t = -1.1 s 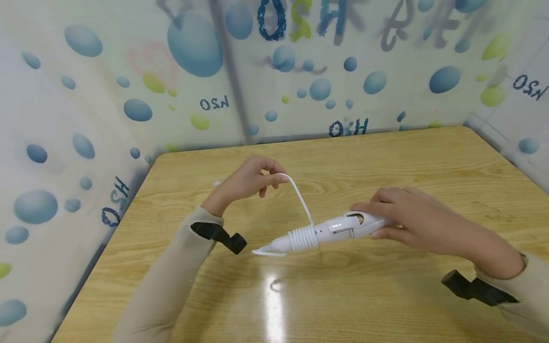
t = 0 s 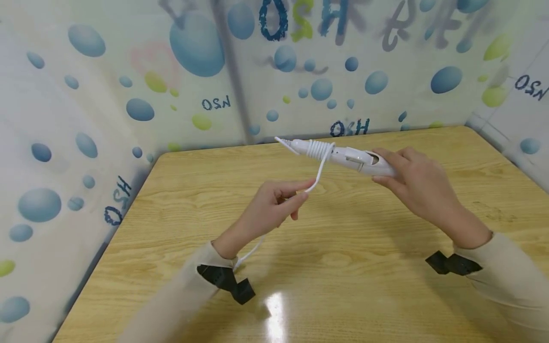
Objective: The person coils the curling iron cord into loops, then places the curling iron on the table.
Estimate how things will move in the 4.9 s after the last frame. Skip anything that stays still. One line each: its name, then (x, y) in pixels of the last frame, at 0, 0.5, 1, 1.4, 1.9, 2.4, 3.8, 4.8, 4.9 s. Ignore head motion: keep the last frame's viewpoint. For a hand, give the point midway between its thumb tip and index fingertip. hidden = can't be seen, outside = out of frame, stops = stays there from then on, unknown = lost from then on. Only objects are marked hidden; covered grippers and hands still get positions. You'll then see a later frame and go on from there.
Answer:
white curling iron with cord: (339, 155) (344, 143) (353, 126) (348, 162) (325, 233) (328, 215) (343, 135) (334, 164) (328, 170)
left hand: (308, 188) (304, 191) (298, 192) (287, 178) (289, 168) (288, 162) (302, 187) (287, 183) (288, 182)
right hand: (369, 167) (376, 156) (386, 145) (383, 173) (359, 222) (357, 211) (367, 150) (366, 176) (363, 179)

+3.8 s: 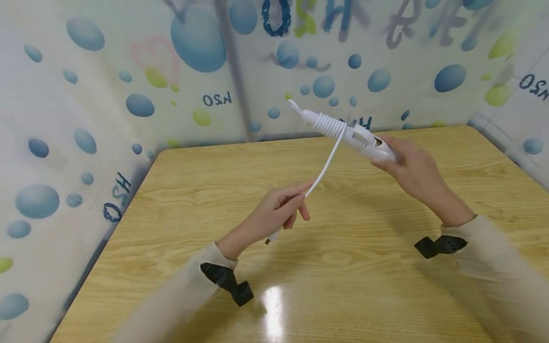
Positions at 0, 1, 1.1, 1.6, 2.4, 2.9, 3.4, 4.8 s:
white curling iron with cord: (347, 133) (337, 163) (331, 169) (325, 206) (323, 215) (332, 178) (332, 163) (311, 205)
left hand: (304, 186) (289, 182) (289, 181) (287, 175) (306, 187) (317, 189) (313, 206) (295, 188)
right hand: (371, 149) (370, 175) (366, 179) (357, 203) (349, 210) (360, 183) (359, 170) (333, 203)

